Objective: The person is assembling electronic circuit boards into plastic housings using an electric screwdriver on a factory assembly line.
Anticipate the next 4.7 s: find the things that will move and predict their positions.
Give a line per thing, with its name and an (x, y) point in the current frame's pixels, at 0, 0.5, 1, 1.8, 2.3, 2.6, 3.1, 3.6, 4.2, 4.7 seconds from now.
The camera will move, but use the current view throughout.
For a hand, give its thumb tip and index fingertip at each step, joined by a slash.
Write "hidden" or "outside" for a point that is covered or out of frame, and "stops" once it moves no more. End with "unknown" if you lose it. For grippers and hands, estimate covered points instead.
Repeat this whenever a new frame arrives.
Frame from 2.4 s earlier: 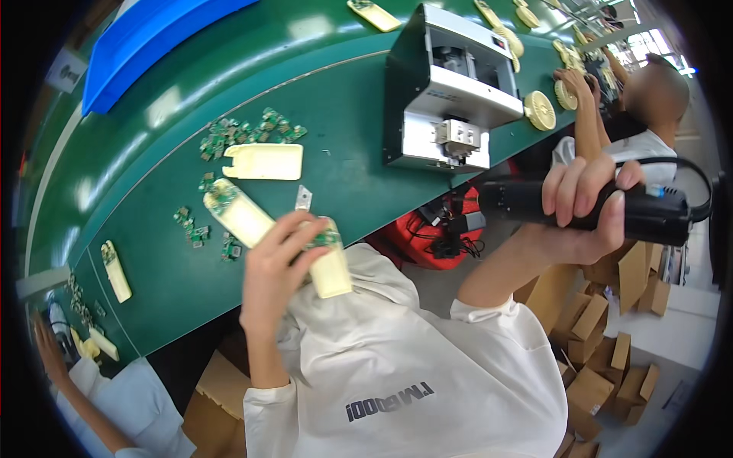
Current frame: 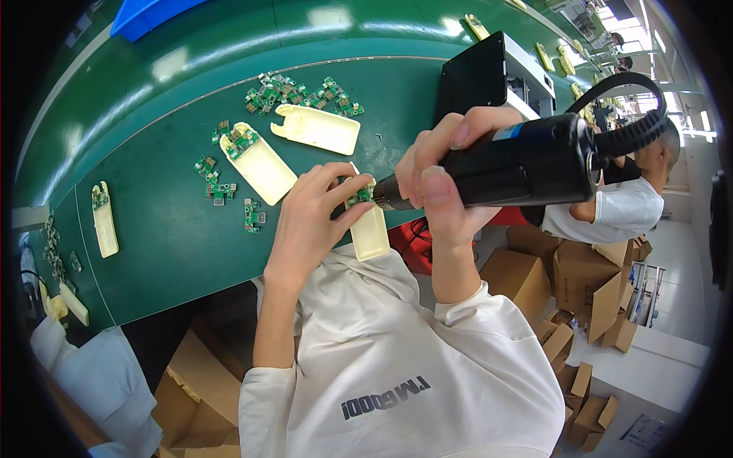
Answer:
black electric screwdriver: (498, 166) (490, 176) (400, 147) (493, 271) (501, 270) (506, 262) (506, 260) (485, 244) (500, 252) (591, 243)
cream housing with circuit board: (366, 220) (360, 226) (329, 223) (306, 229) (271, 96) (242, 44) (266, 30) stops
cream housing with circuit board: (104, 220) (104, 220) (104, 220) (104, 220) (104, 220) (104, 220) (104, 220) (104, 220) (130, 202) (327, 239)
left hand: (365, 207)/(366, 180) (355, 203)/(359, 179) (334, 201)/(326, 175) (319, 210)/(313, 173) (279, 77)/(272, 48) (250, 30)/(246, 14) (483, 53)/(461, 68) outside (129, 187)/(136, 152) (296, 219)/(305, 170)
right hand: (401, 174)/(453, 131) (393, 168)/(437, 143) (363, 169)/(391, 122) (456, 269)/(482, 257) (467, 267)/(486, 255) (472, 259)/(492, 249) (470, 257)/(488, 249) (477, 245)/(493, 226) (488, 253)/(502, 237) (613, 255)/(617, 234)

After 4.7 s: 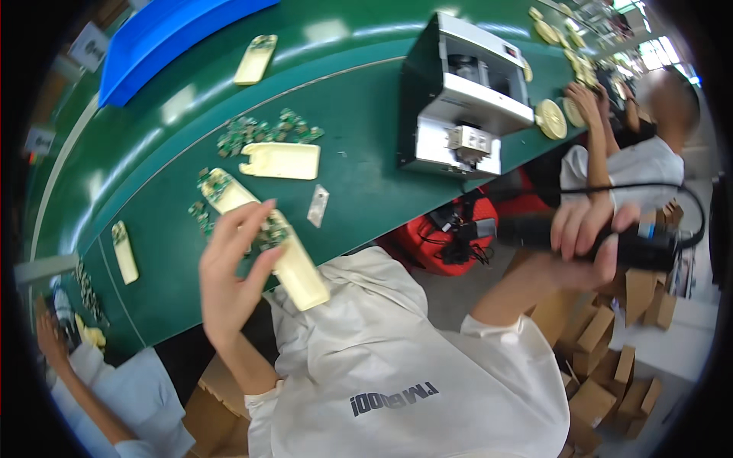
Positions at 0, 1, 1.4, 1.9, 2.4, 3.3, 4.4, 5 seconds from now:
black electric screwdriver: (584, 238) (573, 140) (571, 143) (576, 140) (551, 166) (459, 148) (446, 162) (542, 223)
cream housing with circuit board: (293, 263) (360, 225) (358, 225) (368, 218) (366, 219) hidden (362, 221) (361, 222)
left hand: (269, 247)/(266, 205) (358, 213)/(353, 190) (357, 212)/(352, 190) (363, 207)/(358, 184) (367, 207)/(360, 183) unknown
right hand: (612, 251)/(619, 222) (573, 111)/(586, 90) (574, 116)/(591, 94) (569, 105)/(582, 94) (555, 154)/(562, 119) (364, 164)/(405, 125) (361, 163)/(402, 139) (581, 255)/(597, 186)

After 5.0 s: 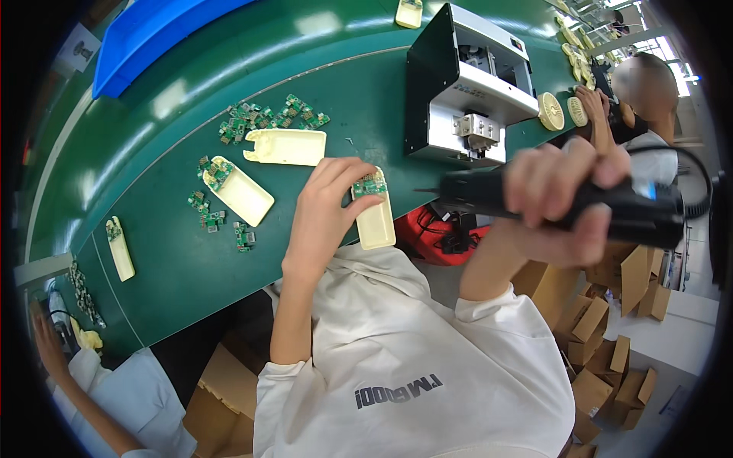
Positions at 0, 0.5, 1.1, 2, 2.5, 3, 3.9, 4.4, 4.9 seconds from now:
black electric screwdriver: (561, 204) (544, 240) (538, 240) (537, 235) (536, 233) (605, 212) (589, 132) (534, 146) (488, 161)
cream housing with circuit board: (372, 208) (219, 110) (308, 25) stops
cream housing with circuit board: (238, 190) (238, 190) (238, 190) (132, 112) (233, 50) stops
cream plastic housing: (120, 248) (120, 248) (120, 248) (120, 248) (120, 248) (206, 223) (311, 212) stops
small green circuit board: (114, 230) (114, 230) (114, 230) (114, 230) (114, 230) (191, 196) (298, 188) (299, 190) (305, 192)
left hand: (374, 198)/(370, 173) (211, 101)/(197, 82) (225, 137)/(209, 117) (136, 100)/(132, 85) (157, 214)/(151, 176) (184, 215)/(175, 184) (298, 201)/(288, 174) (308, 201)/(297, 176) (314, 202)/(300, 181)
right hand: (599, 232)/(609, 170) (547, 244)/(554, 224) (539, 236)/(547, 222) unknown

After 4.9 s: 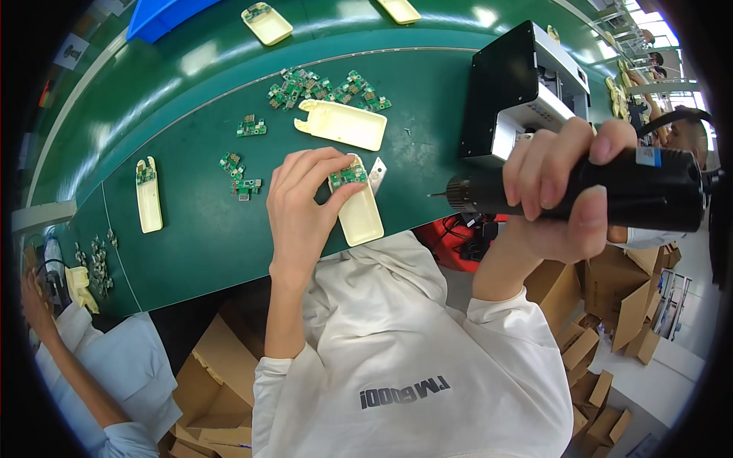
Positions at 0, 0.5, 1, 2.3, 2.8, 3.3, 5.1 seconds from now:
black electric screwdriver: (575, 190) (580, 206) (576, 218) (561, 214) (564, 218) (565, 219) (562, 175)
cream plastic housing: (356, 202) (347, 200) (354, 198) (215, 243) (190, 247) (188, 255) hidden
small green circuit board: (348, 175) (341, 172) (112, 183) stops
left hand: (356, 187)/(347, 163) (345, 181)/(335, 155) (263, 186)/(229, 177) (230, 230)/(214, 214) (186, 234)/(212, 214) (174, 243)/(209, 226) (289, 327)/(300, 329)
right hand: (599, 209)/(601, 143) (607, 229)/(615, 168) (602, 234)/(604, 192) (593, 209)/(589, 187) (595, 213)/(591, 194) (596, 213)/(593, 195) (616, 159)/(599, 144)

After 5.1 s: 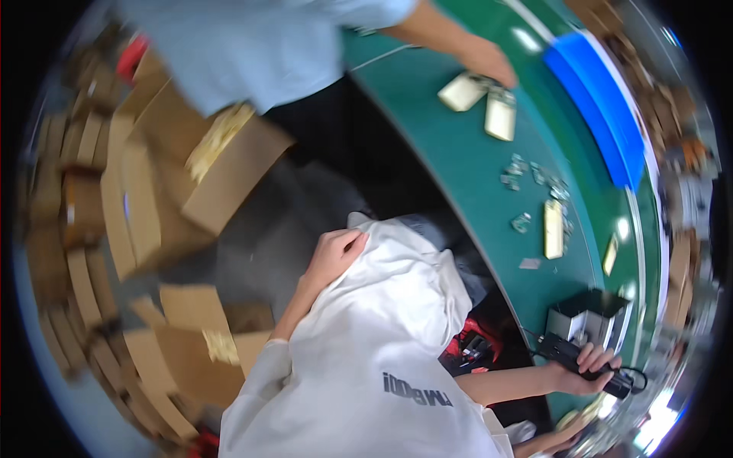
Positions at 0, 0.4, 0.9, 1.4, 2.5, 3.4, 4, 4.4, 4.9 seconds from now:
black electric screwdriver: (584, 364) (554, 398) (555, 391) (557, 387) (557, 386) (558, 374) (555, 382) (546, 391) (548, 388)
cream plastic housing: (499, 114) (499, 114) (495, 117) (493, 116) (490, 165) (494, 168) stops
small green circuit board: (502, 95) (502, 95) (503, 103) (501, 102) (497, 150) (497, 157) (517, 125) (507, 144) (516, 131)
left hand: (360, 232)/(354, 243) (513, 110)/(518, 95) (501, 107)/(508, 101) (500, 108)/(508, 100) (496, 156)/(509, 146) (499, 159)/(512, 150) (517, 132)/(529, 121) (513, 146)/(524, 134) (501, 157)/(513, 139)
right hand: (611, 376)/(610, 366) (571, 408)/(572, 401) (573, 398)/(572, 394) (574, 393)/(572, 390) (576, 393)/(575, 389) (578, 378)/(578, 376) (573, 387)/(572, 384) (565, 396)/(564, 394) (565, 393)/(564, 390)

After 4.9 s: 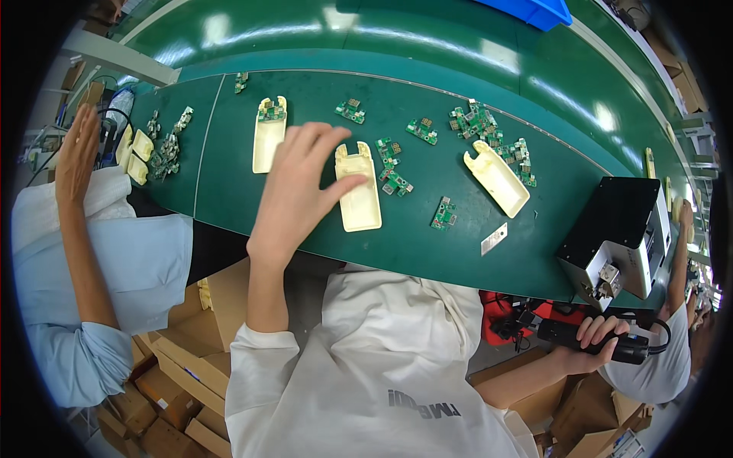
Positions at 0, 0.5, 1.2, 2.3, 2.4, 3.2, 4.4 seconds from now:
black electric screwdriver: (593, 340) (593, 339) (594, 335) (591, 329) (592, 330) (588, 326) hidden
cream plastic housing: (357, 188) (344, 196) (322, 197) (267, 191) (263, 189) (262, 198) (272, 207)
left hand: (353, 167)/(345, 135) (344, 185)/(330, 155) (341, 193)/(321, 144) (250, 187)/(261, 156) (249, 190)/(259, 159) (253, 210)/(262, 171) (261, 217)/(271, 181)
right hand: (615, 340)/(616, 330) (616, 336)/(615, 328) (617, 332)/(617, 324) (616, 329)/(615, 319) stops

